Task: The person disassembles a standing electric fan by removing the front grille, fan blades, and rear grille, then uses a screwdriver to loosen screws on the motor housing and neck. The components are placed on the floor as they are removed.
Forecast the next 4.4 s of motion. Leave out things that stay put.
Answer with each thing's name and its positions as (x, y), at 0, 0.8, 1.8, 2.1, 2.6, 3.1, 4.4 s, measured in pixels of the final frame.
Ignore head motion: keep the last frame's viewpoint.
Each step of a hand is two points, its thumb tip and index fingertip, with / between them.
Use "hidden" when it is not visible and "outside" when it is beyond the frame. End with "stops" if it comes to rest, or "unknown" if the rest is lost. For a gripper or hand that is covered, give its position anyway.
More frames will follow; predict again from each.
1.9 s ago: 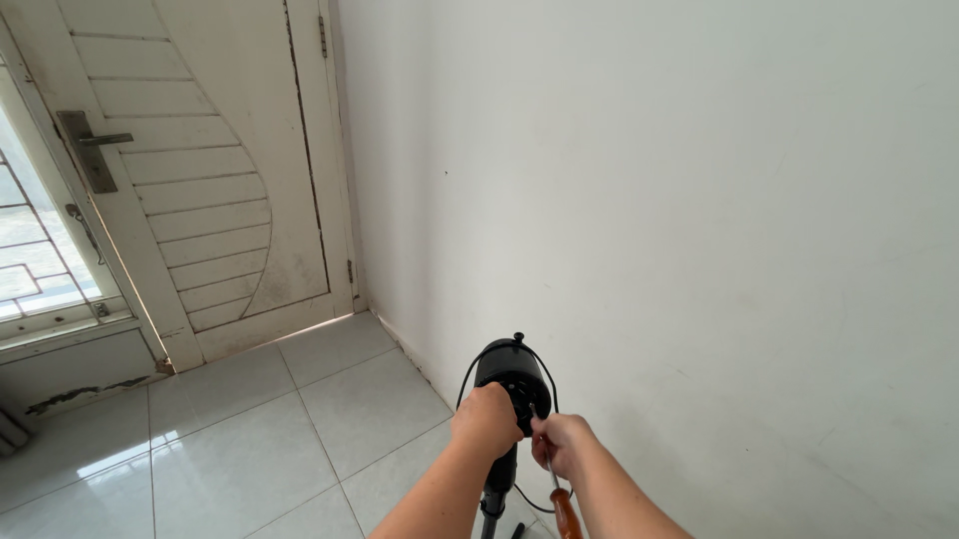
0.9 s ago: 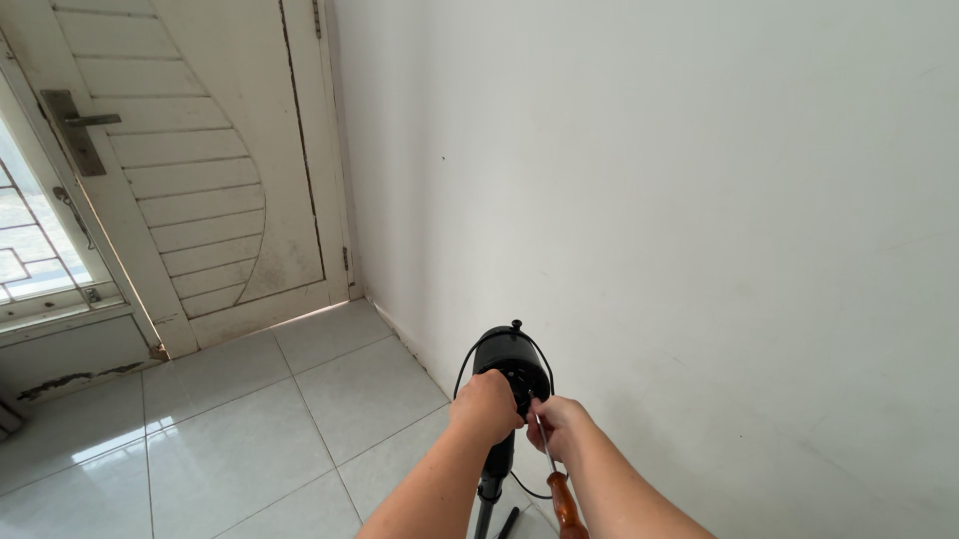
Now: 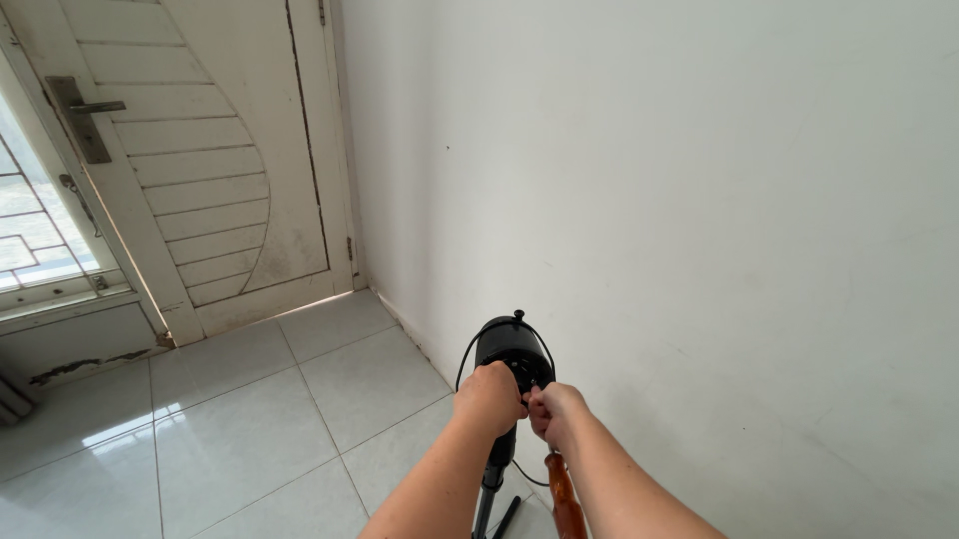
orange-handled screwdriver: (554, 460) (570, 459) (540, 473) (527, 475) (542, 482) (564, 492) (572, 503)
black standing fan with motor head: (509, 388) (509, 388) (509, 388) (509, 388) (509, 388) (509, 388) (516, 431)
left hand: (521, 416)/(513, 406) (529, 421)/(523, 412) (538, 427)/(527, 437) (540, 462)/(541, 476) (534, 450)/(538, 460) (543, 445)/(531, 422) (553, 408)/(551, 406)
right hand: (536, 391)/(529, 395) (542, 400)/(540, 392) (580, 400)/(566, 404) (589, 427)/(576, 427) (538, 458)/(524, 469) (560, 480)/(556, 478) (560, 505)/(561, 497)

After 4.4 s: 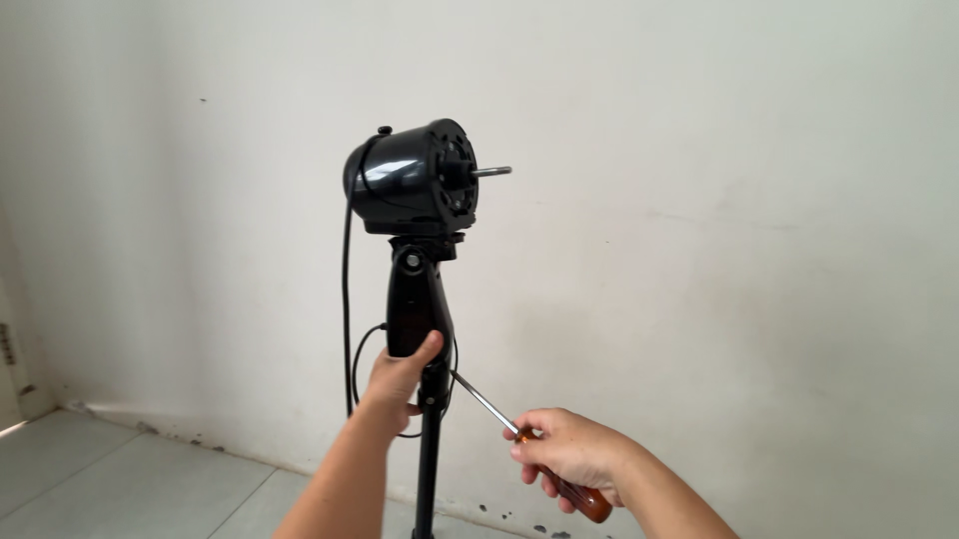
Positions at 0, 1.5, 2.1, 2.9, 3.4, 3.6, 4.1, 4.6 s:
orange-handled screwdriver: (527, 440) (504, 442) (499, 437) (497, 448) (476, 423) (485, 440) (487, 428) (514, 451)
small silver screw: (430, 400) (430, 400) (430, 400) (446, 388) (449, 389) (453, 385) (456, 391) (460, 393)
left hand: (439, 335)/(430, 350) (441, 334)/(395, 334) (440, 334)/(396, 334) (448, 336)/(405, 336) (452, 338)/(408, 336) (455, 336)/(412, 335) (460, 343)/(413, 341) (466, 343)/(422, 343)
right hand: (515, 452)/(507, 448) (506, 460)/(494, 444) (501, 453)/(488, 441) (491, 438)/(478, 441) (495, 471)/(499, 448) (465, 451)/(462, 442) (504, 444)/(497, 459) (493, 427)/(486, 446)

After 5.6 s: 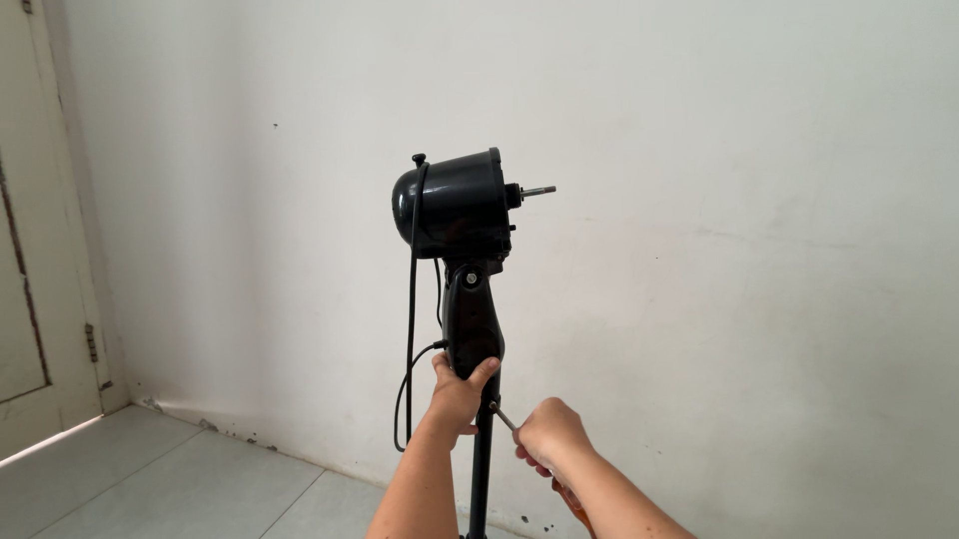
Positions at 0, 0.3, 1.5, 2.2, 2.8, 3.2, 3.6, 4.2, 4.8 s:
orange-handled screwdriver: (542, 461) (541, 460) (515, 453) (512, 453) (512, 472) (505, 486) (501, 489) (507, 483) (523, 456)
left hand: (498, 357)/(457, 356) (497, 358)/(456, 355) (499, 353)/(456, 350) (496, 353)/(454, 349) (497, 359)/(456, 354) (498, 374)/(454, 366) (499, 379)/(457, 373) (500, 372)/(458, 369) (498, 361)/(456, 355)
right hand: (520, 438)/(522, 448) (509, 440)/(524, 440) (507, 388)/(490, 415) (490, 395)/(496, 411) (504, 391)/(489, 419) (484, 411)/(494, 427) (498, 413)/(486, 428) (494, 404)/(486, 424) (488, 404)/(501, 410)

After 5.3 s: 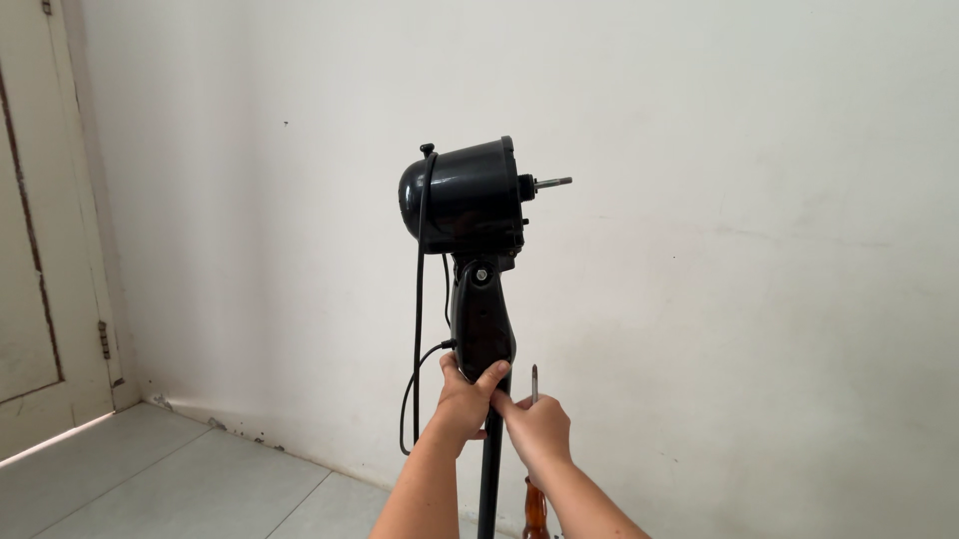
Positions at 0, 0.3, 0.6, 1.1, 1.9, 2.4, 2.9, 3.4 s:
orange-handled screwdriver: (535, 464) (528, 463) (536, 462) (533, 456) (524, 461) (532, 460) (501, 432) (514, 428)
black standing fan with motor head: (479, 265) (480, 264) (476, 265) (472, 267) (447, 270) (442, 267) (428, 266) (426, 276)
left hand: (508, 362)/(464, 355) (508, 360)/(463, 354) (507, 360)/(460, 351) (500, 362)/(459, 354) (477, 363)/(442, 360) (473, 361)/(437, 357) (458, 367)/(424, 361) (453, 373)/(415, 362)
right hand: (494, 395)/(512, 423) (498, 399)/(503, 421) (501, 411)/(514, 421) (521, 390)/(514, 396) (522, 398)/(498, 391) (509, 371)/(498, 391) (448, 345)/(460, 377) (434, 368)/(464, 393)

